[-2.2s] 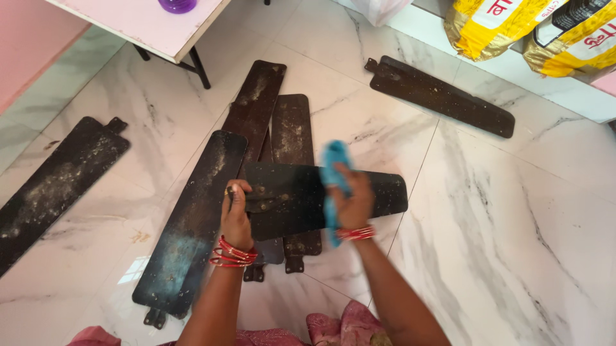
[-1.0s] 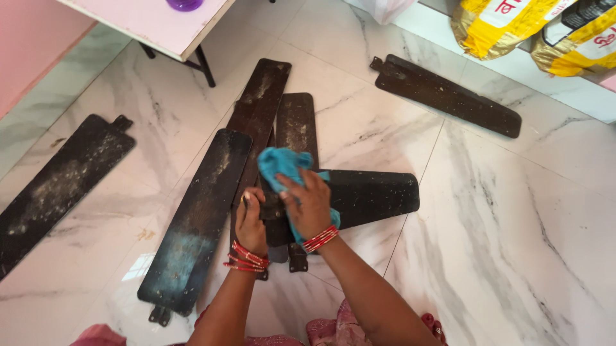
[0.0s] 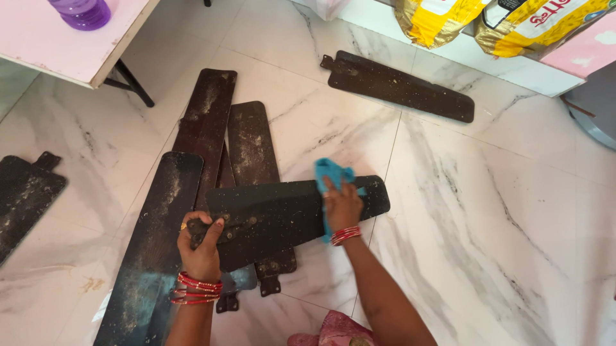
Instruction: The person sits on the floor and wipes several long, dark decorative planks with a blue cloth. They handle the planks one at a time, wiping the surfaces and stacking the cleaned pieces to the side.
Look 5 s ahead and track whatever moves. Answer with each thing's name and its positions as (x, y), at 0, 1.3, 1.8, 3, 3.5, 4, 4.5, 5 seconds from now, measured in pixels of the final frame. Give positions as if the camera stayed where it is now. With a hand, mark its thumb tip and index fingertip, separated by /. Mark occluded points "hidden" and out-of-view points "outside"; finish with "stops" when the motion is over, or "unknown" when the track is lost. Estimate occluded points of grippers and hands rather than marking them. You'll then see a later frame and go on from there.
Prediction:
blue cloth: (332, 183) (297, 190) (372, 201) (282, 245) stops
dark fan blade plank: (294, 214) (275, 221) (257, 217) (305, 184) (379, 135) (401, 106) (401, 96) (392, 101)
left hand: (220, 223)/(208, 224) (208, 230)/(195, 230) (180, 226)/(164, 225) (225, 203)/(209, 186) (254, 192)/(258, 178) (257, 189)/(267, 180) (257, 189)/(268, 181) (249, 198)/(258, 193)
right hand: (325, 193)/(324, 177) (294, 212)/(287, 192) (367, 212)/(364, 196) (300, 214)/(305, 198) (350, 155)/(361, 146) (374, 117)/(381, 111) (376, 103)/(379, 102) (325, 133)/(325, 124)

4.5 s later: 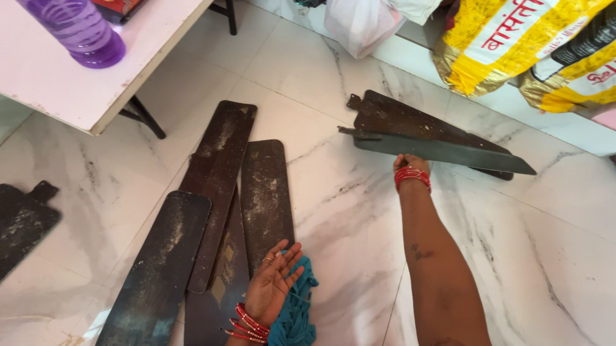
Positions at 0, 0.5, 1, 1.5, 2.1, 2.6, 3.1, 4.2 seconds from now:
blue cloth: (295, 309) (295, 309) (286, 278) (292, 268) (290, 261) (217, 290) (200, 303) (227, 291)
dark fan blade plank: (156, 281) (156, 281) (156, 281) (156, 281) (156, 281) (156, 281) (161, 280) (170, 248)
left hand: (275, 254)/(287, 242) (265, 261)/(274, 253) (220, 294)/(217, 289) (207, 300)/(212, 291) (179, 320)/(185, 313) outside (145, 334)/(93, 318) (94, 281)/(102, 279)
right hand: (408, 155)/(412, 153) (351, 186)/(351, 174) outside/(251, 318) (286, 321)/(273, 314) (288, 286)/(294, 260) (226, 306)/(223, 287) (204, 315)/(198, 297) (233, 299)/(229, 278)

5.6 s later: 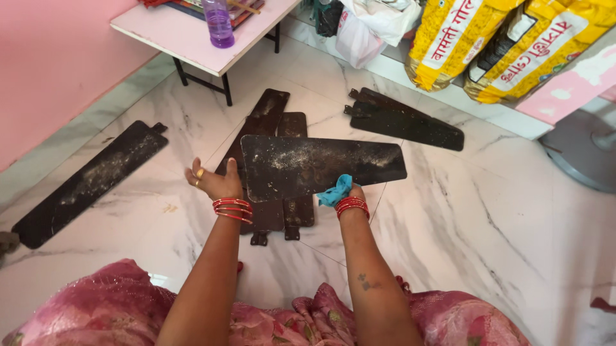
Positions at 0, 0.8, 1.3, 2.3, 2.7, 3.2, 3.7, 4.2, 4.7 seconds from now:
blue cloth: (336, 191) (322, 216) (346, 172) (298, 162) (302, 170) (292, 174) (281, 171) (287, 170) (291, 175)
dark fan blade plank: (322, 166) (303, 182) (299, 156) (315, 164) (316, 172) (315, 176) (313, 176) (310, 177) (305, 173)
left hand: (230, 158)/(198, 157) (221, 180)/(233, 180) (217, 174)/(237, 173) (238, 173)/(263, 162) (239, 180)/(262, 178) (235, 185)/(258, 179) (234, 184)/(257, 178) (231, 182)/(256, 181) (227, 177)/(252, 169)
right hand: (348, 175)/(346, 179) (347, 190)/(340, 203) (365, 163)/(357, 163) (289, 174)/(292, 156) (290, 181)/(294, 165) (280, 189)/(284, 173) (271, 188)/(274, 170) (275, 184)/(278, 166) (291, 190)/(284, 175)

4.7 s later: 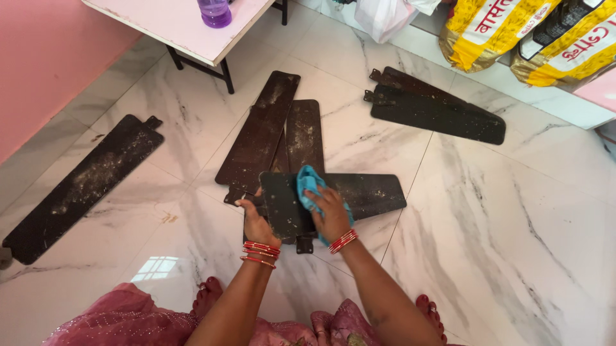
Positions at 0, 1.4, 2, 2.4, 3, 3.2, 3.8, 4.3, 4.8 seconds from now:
blue cloth: (312, 190) (331, 188) (278, 191) (333, 187) (307, 188) (351, 193) (325, 180) (388, 193) (413, 194)
dark fan blade plank: (332, 200) (338, 201) (340, 201) (344, 207) (346, 204) (340, 204) (347, 202) (344, 202) (338, 199)
left hand: (236, 200)/(265, 185) (253, 200)/(266, 203) (242, 202)/(270, 191) (243, 203)/(274, 192) (258, 196)/(275, 190) (256, 196)/(272, 192) (260, 186)/(277, 183) (256, 191)/(274, 187) (248, 181)/(266, 179)
right hand: (311, 208)/(304, 192) (319, 204)/(320, 185) (275, 213)/(265, 195) (325, 200)/(323, 183) (301, 206)/(300, 189) (343, 204)/(345, 188) (321, 196)/(321, 177) (379, 202)/(384, 188) (407, 201)/(410, 186)

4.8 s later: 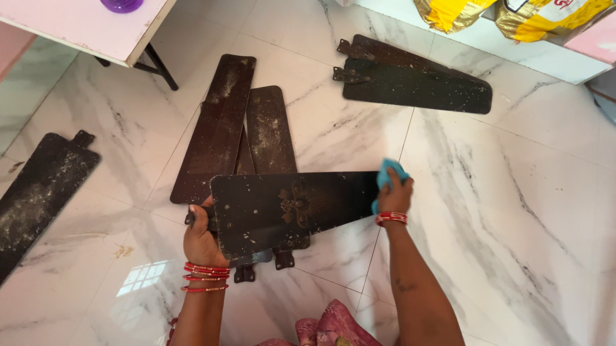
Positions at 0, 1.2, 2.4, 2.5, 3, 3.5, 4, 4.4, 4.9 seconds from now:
blue cloth: (389, 178) (358, 173) (235, 201) (262, 187) (315, 174) (235, 205) (361, 173) (383, 174) (329, 188)
dark fan blade plank: (303, 206) (295, 202) (298, 202) (297, 203) (293, 207) (298, 204) (295, 205) (295, 204) (290, 210)
left hand: (192, 204)/(216, 195) (180, 208)/(212, 193) (175, 218)/(214, 198) (176, 219)/(214, 200) (164, 227)/(206, 206) (179, 216)/(215, 202) (181, 212)/(212, 202) (177, 212)/(211, 203) (195, 211)/(205, 203)
right hand: (383, 186)/(385, 169) (356, 186)/(358, 167) (232, 231)/(227, 205) (255, 214)/(254, 189) (308, 188)/(308, 166) (232, 230)/(226, 209) (352, 180)/(353, 165) (376, 177)/(376, 161) (319, 198)/(318, 182)

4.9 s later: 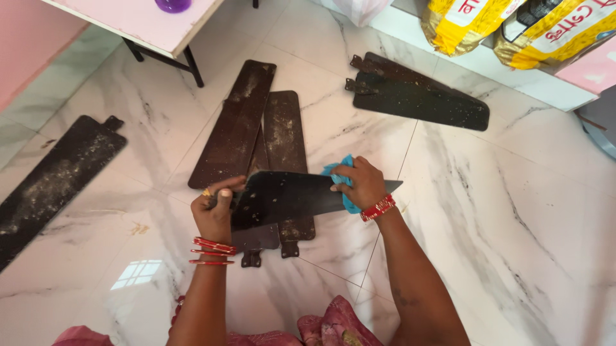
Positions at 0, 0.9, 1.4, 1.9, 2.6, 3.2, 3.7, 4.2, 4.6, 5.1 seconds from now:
blue cloth: (343, 180) (298, 185) (291, 189) (268, 173) (299, 186) (302, 189) (324, 166) (312, 174) (353, 170) (328, 175)
dark fan blade plank: (308, 194) (304, 197) (306, 193) (316, 187) (321, 192) (331, 192) (317, 191) (312, 191) (308, 189) (307, 188)
left hand: (226, 185)/(234, 181) (209, 193)/(226, 181) (223, 189)/(233, 195) (238, 183)/(239, 184) (252, 192)/(234, 182) (283, 209)/(273, 178) (266, 188)/(262, 168) (263, 194)/(252, 190) (254, 188)/(243, 188) (251, 189)/(242, 191)
right hand: (333, 189)/(334, 173) (288, 182)/(293, 163) (293, 199)/(287, 185) (267, 188)/(271, 161) (305, 172)/(304, 164) (314, 173)/(313, 169) (321, 156)/(330, 141) (310, 184)/(305, 169) (350, 164)/(358, 152) (323, 191)/(320, 175)

